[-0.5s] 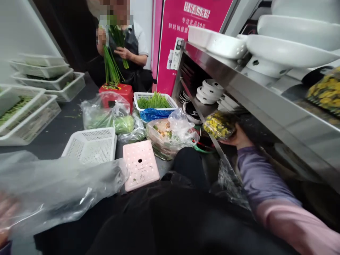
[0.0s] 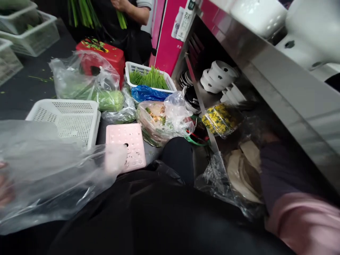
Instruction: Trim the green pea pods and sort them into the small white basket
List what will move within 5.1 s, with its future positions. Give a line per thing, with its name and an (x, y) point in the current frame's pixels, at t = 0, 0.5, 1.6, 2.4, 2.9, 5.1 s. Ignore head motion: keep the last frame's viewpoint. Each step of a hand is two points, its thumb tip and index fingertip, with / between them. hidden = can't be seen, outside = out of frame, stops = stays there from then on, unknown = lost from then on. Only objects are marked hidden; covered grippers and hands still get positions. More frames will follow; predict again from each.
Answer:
large clear plastic bag: hidden (85, 163) (85, 192) (69, 182) (79, 175) (57, 186)
crumpled clear plastic bag: (250, 133) (240, 141) (123, 146) (173, 99) (167, 112) (181, 143)

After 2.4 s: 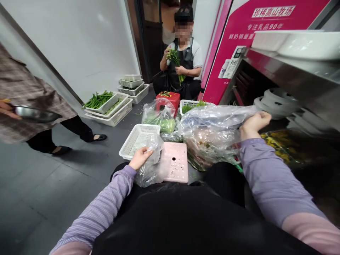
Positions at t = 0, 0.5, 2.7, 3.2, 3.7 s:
large clear plastic bag: (150, 163) (153, 162) (154, 156) (175, 117) (167, 132)
crumpled clear plastic bag: (218, 122) (214, 134) (219, 153) stops
left hand: (154, 151)/(152, 152) (155, 154)/(153, 157) (149, 147)/(155, 133) (121, 114)/(117, 110) (104, 92)/(102, 95)
right hand: (230, 117)/(229, 120) (209, 142)/(208, 142) (173, 125)/(172, 126) (200, 68)/(204, 62) (212, 85)/(217, 84)

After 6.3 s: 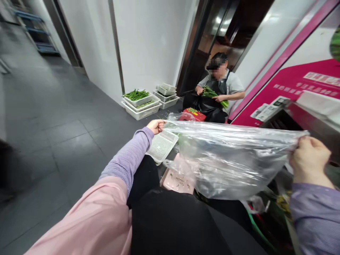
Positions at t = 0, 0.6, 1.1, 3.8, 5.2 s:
large clear plastic bag: (234, 157) (206, 133) (161, 185) (191, 169) (171, 171)
left hand: (165, 123)/(166, 122) (88, 97)/(92, 95) (72, 208)/(74, 194) (137, 184)/(140, 179) (142, 164)/(142, 161)
right hand: (301, 135)/(296, 136) (262, 141)/(256, 139) (230, 202)/(224, 200) (208, 173)/(207, 176) (197, 178)/(195, 175)

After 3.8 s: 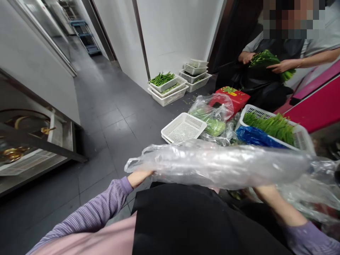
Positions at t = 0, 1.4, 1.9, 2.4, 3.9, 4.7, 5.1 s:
large clear plastic bag: (218, 164) (193, 161) (191, 167) (180, 168) (187, 172) (195, 154) (206, 166)
left hand: (156, 169)/(159, 165) (162, 150)/(163, 147) (152, 151)/(153, 150) (154, 163)/(153, 158) (157, 162)/(156, 162) (222, 168)/(224, 166) (230, 162)/(229, 165)
right hand: (243, 172)/(241, 174) (225, 174)/(224, 169) (230, 175)/(235, 180) (222, 201)/(215, 189) (219, 193)/(218, 187) (241, 168)/(240, 164) (222, 175)/(219, 155)

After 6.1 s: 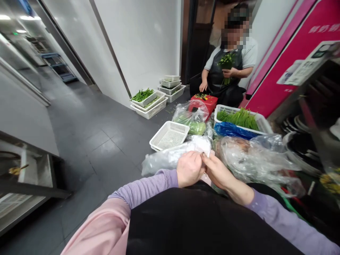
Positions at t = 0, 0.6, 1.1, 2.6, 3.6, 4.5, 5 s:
large clear plastic bag: (175, 156) (189, 152) (202, 145) (217, 152) (218, 158) stops
left hand: (205, 164)/(203, 161) (210, 120)/(208, 119) (222, 112)/(218, 105) (220, 125)/(229, 121) (217, 128)/(220, 125) (214, 134)/(212, 135) (215, 139)/(218, 140)
right hand: (203, 155)/(196, 151) (217, 120)/(206, 119) (213, 120)/(209, 112) (222, 128)/(217, 124) (221, 131)/(208, 134) (217, 136)/(205, 144) (215, 143)/(211, 148)

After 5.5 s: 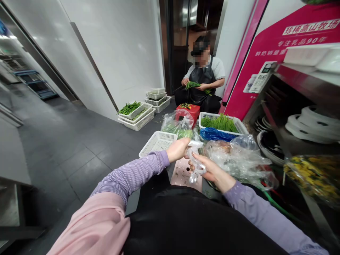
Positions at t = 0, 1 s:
right hand: (193, 155)/(188, 157) (191, 165)/(191, 171)

